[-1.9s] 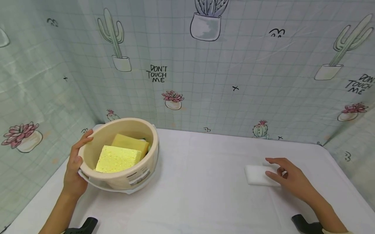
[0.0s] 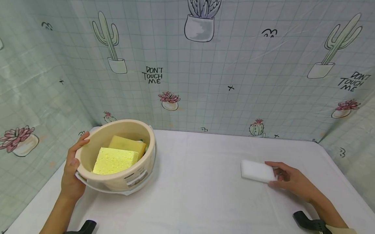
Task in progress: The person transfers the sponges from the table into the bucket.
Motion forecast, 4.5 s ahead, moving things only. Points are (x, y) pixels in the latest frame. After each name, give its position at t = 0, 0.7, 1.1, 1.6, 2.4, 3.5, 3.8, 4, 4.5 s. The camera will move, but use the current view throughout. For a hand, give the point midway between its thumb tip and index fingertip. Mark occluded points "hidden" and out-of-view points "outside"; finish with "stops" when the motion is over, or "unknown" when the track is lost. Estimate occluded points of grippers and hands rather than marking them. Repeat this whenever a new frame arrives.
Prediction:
white rectangular sponge: (258, 172) (255, 166) (250, 165) (244, 161) (234, 158) (211, 149) (204, 146) (199, 146) (189, 144)
right hand: (267, 174) (265, 168) (260, 168) (254, 164) (244, 160) (221, 152) (214, 150) (210, 149) (200, 148)

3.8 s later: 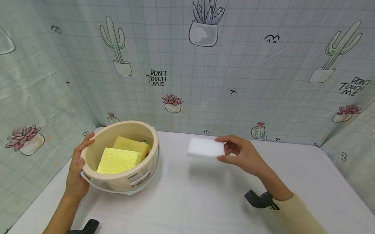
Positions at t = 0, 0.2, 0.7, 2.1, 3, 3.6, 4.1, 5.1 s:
white rectangular sponge: (206, 148) (201, 147) (192, 145) (146, 132) (134, 132) (131, 135) (132, 138) (132, 138)
right hand: (217, 151) (213, 151) (203, 149) (158, 135) (145, 134) (141, 138) (139, 141) (143, 134)

